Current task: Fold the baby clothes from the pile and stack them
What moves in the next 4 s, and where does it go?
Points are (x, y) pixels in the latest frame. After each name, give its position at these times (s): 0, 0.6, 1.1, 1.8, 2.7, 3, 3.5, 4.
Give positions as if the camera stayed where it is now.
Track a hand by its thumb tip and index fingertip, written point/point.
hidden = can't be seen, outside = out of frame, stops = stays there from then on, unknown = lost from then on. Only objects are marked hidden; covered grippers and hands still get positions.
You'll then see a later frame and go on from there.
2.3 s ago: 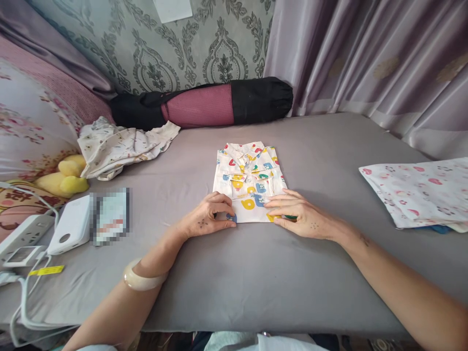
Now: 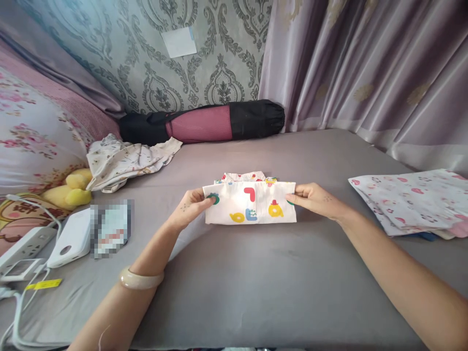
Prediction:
left hand: (218, 200)/(221, 198) (219, 182)/(219, 185) (217, 184)/(218, 180) (243, 191)/(240, 182) (241, 186)/(236, 177) (238, 186)/(229, 177) (231, 184)/(222, 177) (202, 173)/(209, 173)
right hand: (284, 199)/(275, 197) (275, 177)/(275, 183) (276, 179)/(275, 177) (249, 190)/(245, 179) (249, 186)/(249, 176) (252, 185)/(256, 175) (262, 182)/(267, 173) (253, 182)/(257, 172)

